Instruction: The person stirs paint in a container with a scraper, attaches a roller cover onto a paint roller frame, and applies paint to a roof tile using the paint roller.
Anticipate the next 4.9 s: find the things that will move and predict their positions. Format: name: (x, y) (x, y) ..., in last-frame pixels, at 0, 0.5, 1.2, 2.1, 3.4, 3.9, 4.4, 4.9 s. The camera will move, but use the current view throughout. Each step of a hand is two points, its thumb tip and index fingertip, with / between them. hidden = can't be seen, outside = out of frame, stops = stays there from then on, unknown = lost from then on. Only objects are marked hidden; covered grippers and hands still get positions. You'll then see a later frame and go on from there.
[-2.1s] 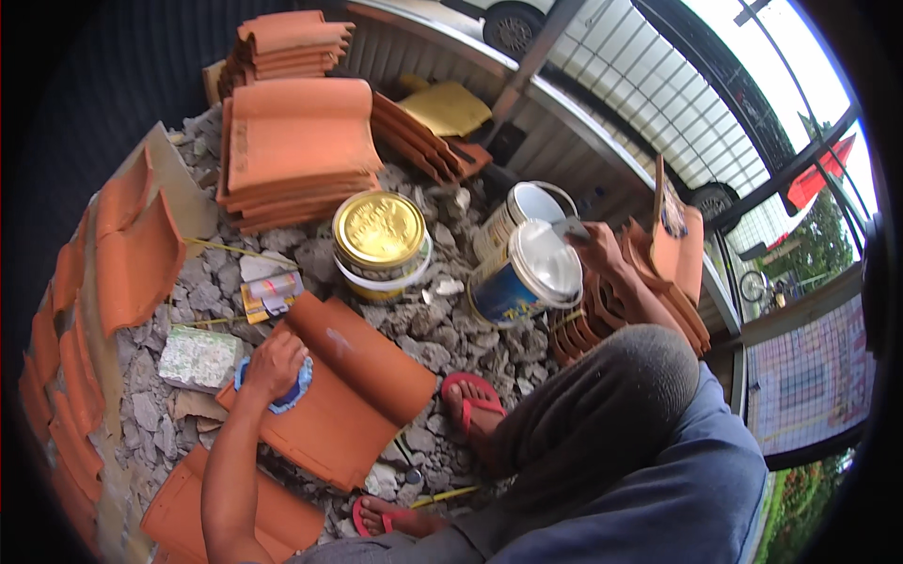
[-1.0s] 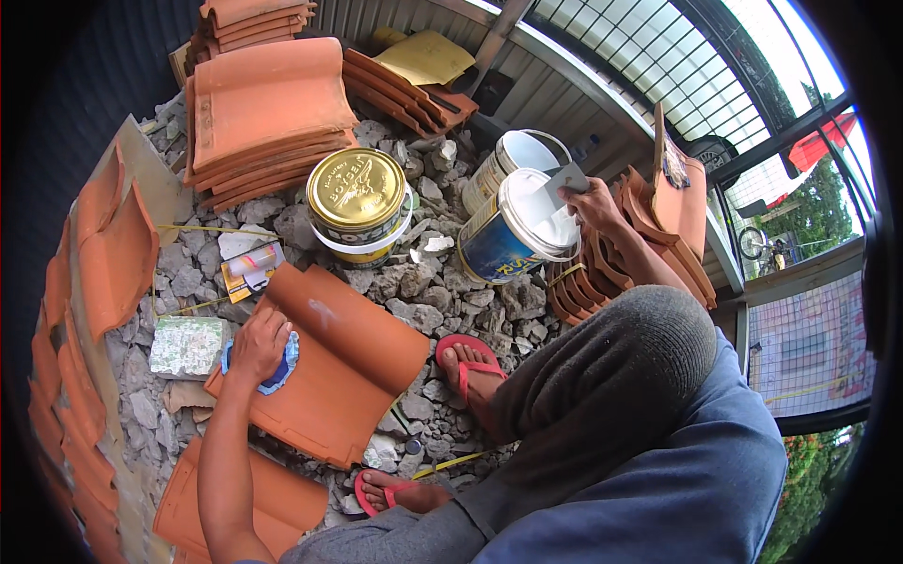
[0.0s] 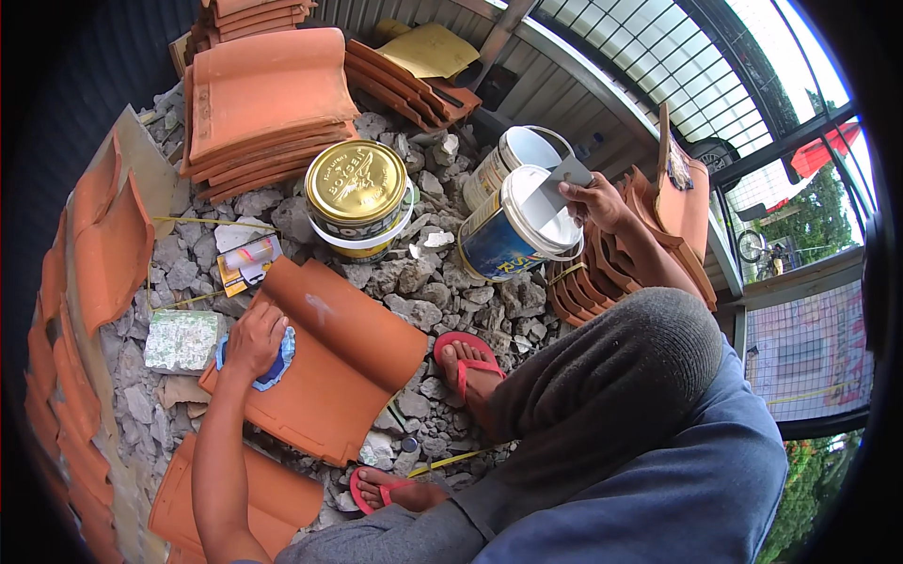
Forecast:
right hand: (559, 184)/(563, 198) (567, 177)/(570, 186) (550, 195)/(552, 200) (571, 187)/(573, 188) (568, 185)/(571, 186) (543, 186)/(547, 194) (557, 176)/(557, 187) (571, 173)/(572, 174)

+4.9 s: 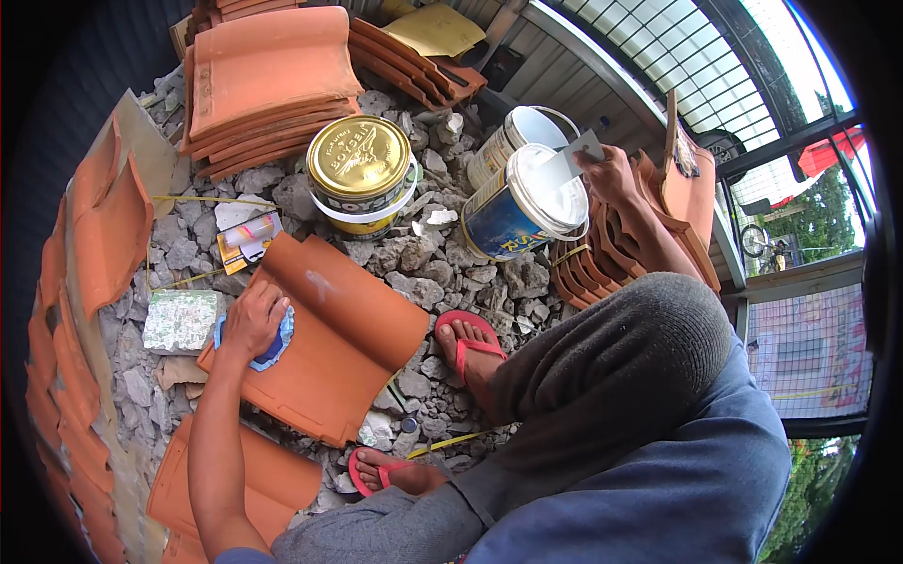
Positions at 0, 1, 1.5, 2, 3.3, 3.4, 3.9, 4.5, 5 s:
flat metal scraper: (571, 161) (627, 136) (607, 149) (480, 151) (551, 136) (576, 132) (600, 155) (589, 161) (588, 157)
blue cloth rag: (274, 340) (288, 348) (263, 347) (223, 317) (245, 329) (264, 328) (253, 316) (254, 319) (212, 322)
left hand: (284, 301)/(275, 303) (303, 318)/(299, 286) (276, 308)/(266, 271) (200, 270)/(191, 259) (326, 306)/(298, 250) (309, 298)/(275, 246) (284, 295)/(247, 253) (296, 314)/(266, 260) (282, 303)/(256, 230)
right hand: (574, 153)/(575, 154) (678, 104)/(683, 126) (674, 117)/(667, 119) (581, 85)/(567, 86) (635, 106)/(629, 112) (657, 106)/(652, 114) (633, 125)/(640, 140) (598, 141)/(609, 148) (593, 142)/(604, 148)

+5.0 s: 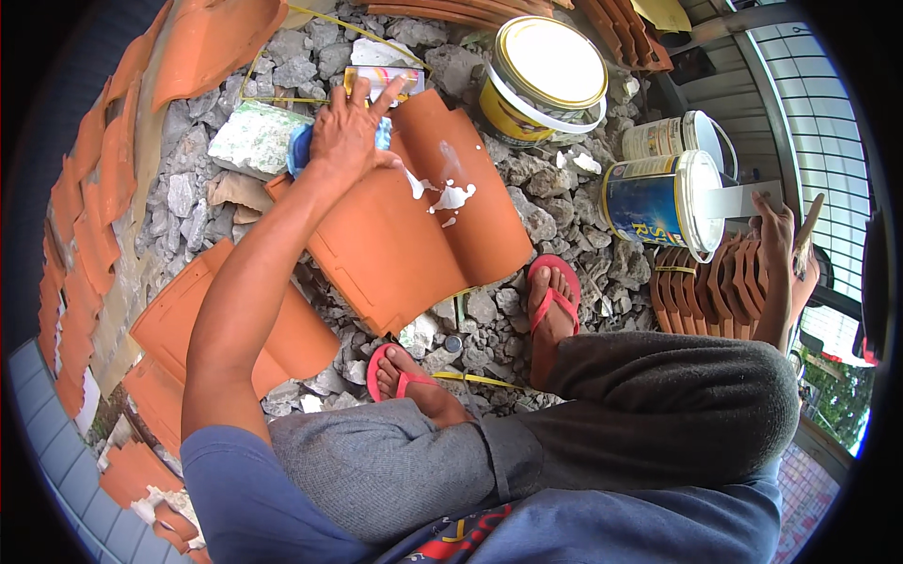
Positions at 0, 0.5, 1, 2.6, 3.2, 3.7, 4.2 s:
flat metal scraper: (742, 200) (731, 192) (746, 196) (713, 198) (726, 187) (727, 202) (727, 189)
blue cloth rag: (305, 148) (315, 162) (331, 162) (325, 169) (326, 164) (319, 170) (299, 156)
yellow cardboard roller packaging: (381, 87) (381, 87) (381, 87) (381, 87) (381, 87) (381, 87) (355, 95)
left hand: (392, 161)/(405, 76) (405, 170)/(417, 88) (369, 138)/(353, 66) (345, 168)/(329, 91) (346, 162)/(339, 89) (353, 157)/(340, 107) (341, 104)/(322, 102)
right hand: (754, 192)/(758, 202) (750, 189)/(752, 194) (772, 189)/(772, 194) (707, 201)/(704, 199) (729, 191)/(730, 190) (731, 204)/(727, 206) (772, 178)/(767, 192)

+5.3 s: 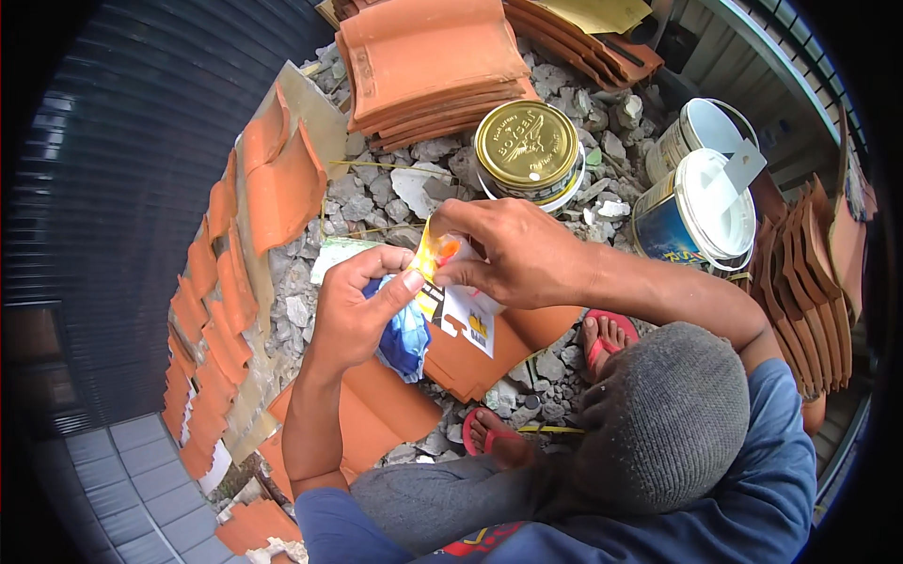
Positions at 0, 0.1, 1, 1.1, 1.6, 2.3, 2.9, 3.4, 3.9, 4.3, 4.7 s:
blue cloth rag: (402, 336) (406, 339) (439, 365) (441, 368) (411, 356) (363, 277) (519, 269) (494, 279) (496, 293) (516, 284) (495, 338)
white and pink roller cover: (454, 257) (457, 258) (471, 298) (474, 298) (485, 290) hidden hidden hidden hidden hidden hidden
yellow cardboard roller packaging: (454, 293) (457, 294) (481, 337) (480, 340) (453, 301) (492, 296) (524, 188) (484, 200) (509, 213) (511, 196) (493, 258)
left hand: (419, 276)/(422, 268) (422, 278)/(426, 268) (458, 318)/(456, 313) (463, 317)/(460, 313) (439, 302)/(437, 297) (387, 234)/(380, 223) (545, 226)/(512, 188) (492, 218)/(474, 202) (511, 247)/(493, 223) (516, 226)/(498, 207) (510, 279)/(501, 261)
right hand: (448, 283)/(445, 240) (452, 282)/(449, 242) (468, 302)/(468, 292) (469, 309)/(473, 297) (499, 297)/(497, 293) (554, 259)/(559, 251) (551, 203)/(542, 168) (519, 227)/(553, 231) (537, 237)/(560, 256) (543, 223)/(583, 236) (528, 291)/(549, 307)

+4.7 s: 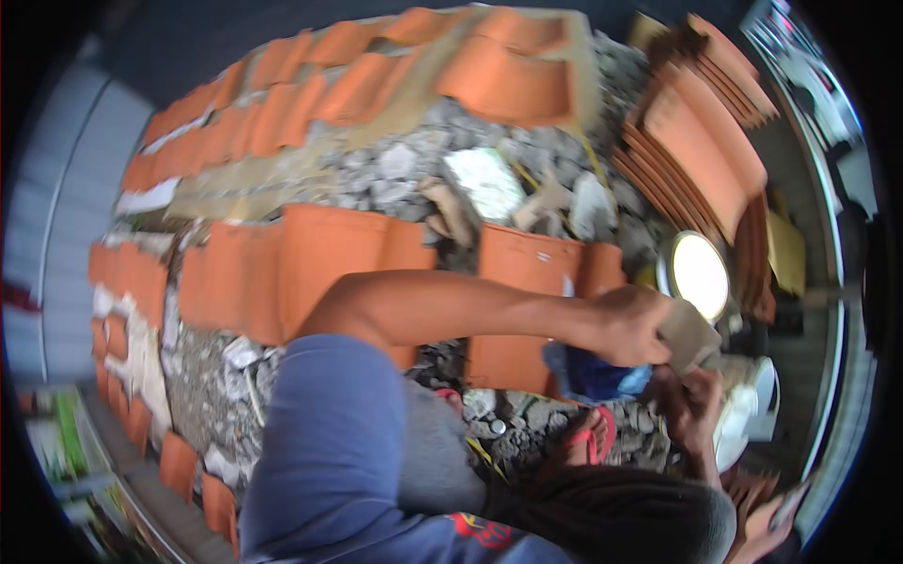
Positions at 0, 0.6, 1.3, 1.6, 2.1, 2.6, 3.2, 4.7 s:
blue cloth rag: (598, 374) (562, 406) (621, 420) (640, 416) (604, 300) (643, 344) (665, 418) (679, 326)
white and pink roller cover: hidden (636, 356) (686, 405) (705, 409) (665, 289) (670, 294) (686, 395) (737, 290)
yellow cardboard roller packaging: (686, 336) (593, 396) (638, 391) (657, 415) (619, 251) (628, 291) (605, 462) (605, 462)
left hand: (660, 352)/(659, 334) (605, 388)/(634, 383) (658, 410)/(670, 390) (673, 400)/(692, 398) (626, 284)/(650, 251) (686, 287)/(683, 246) (717, 350)/(686, 353) (734, 290)/(731, 288)
right hand: (662, 371)/(656, 392) (639, 410)/(625, 421) (641, 429)/(642, 428) (659, 425)/(666, 412) (671, 333)/(651, 343) (702, 350)/(668, 369) (761, 427)/(755, 427) (749, 502)/(771, 467)

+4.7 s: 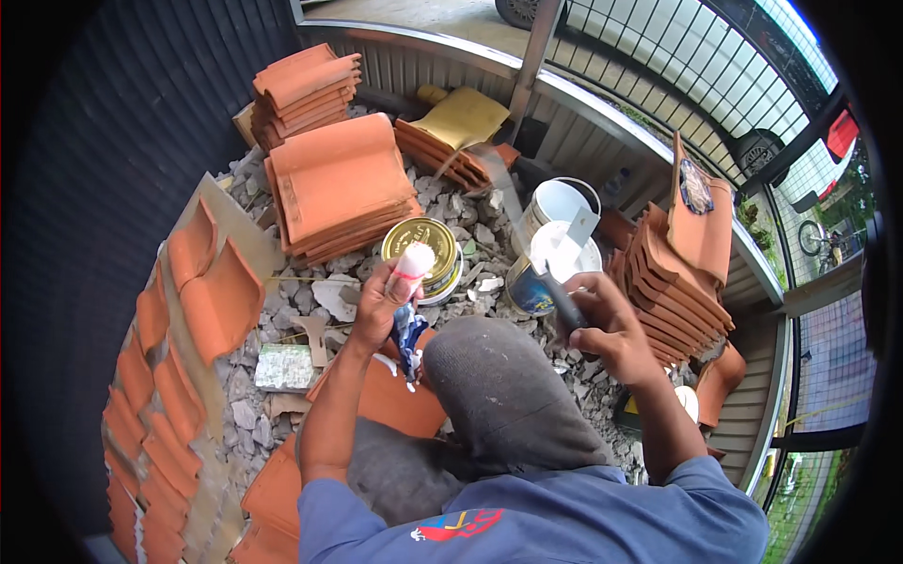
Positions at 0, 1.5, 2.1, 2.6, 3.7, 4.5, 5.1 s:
blue cloth rag: (408, 338) (373, 388) (386, 413) (414, 451) (413, 464) (464, 445) hidden
white and pink roller cover: (411, 269) (381, 331) (391, 385) (393, 468) (401, 441) (467, 427) (465, 445)
metal paint roller frame: (531, 243) (457, 271) (448, 323) (410, 415) (377, 373) (435, 366) (428, 376)
left hand: (402, 282)/(412, 267) (361, 316)/(349, 296) (368, 350)/(380, 314) (371, 398)/(372, 402) (383, 373)/(398, 384) (436, 366)/(439, 356) (437, 389)/(427, 374)
right hand: (579, 331)/(572, 289) (490, 357)/(477, 334) (472, 378)/(460, 398) (473, 430)/(461, 413) (580, 444)/(580, 443) (578, 409)/(579, 410) (466, 403)/(446, 384)

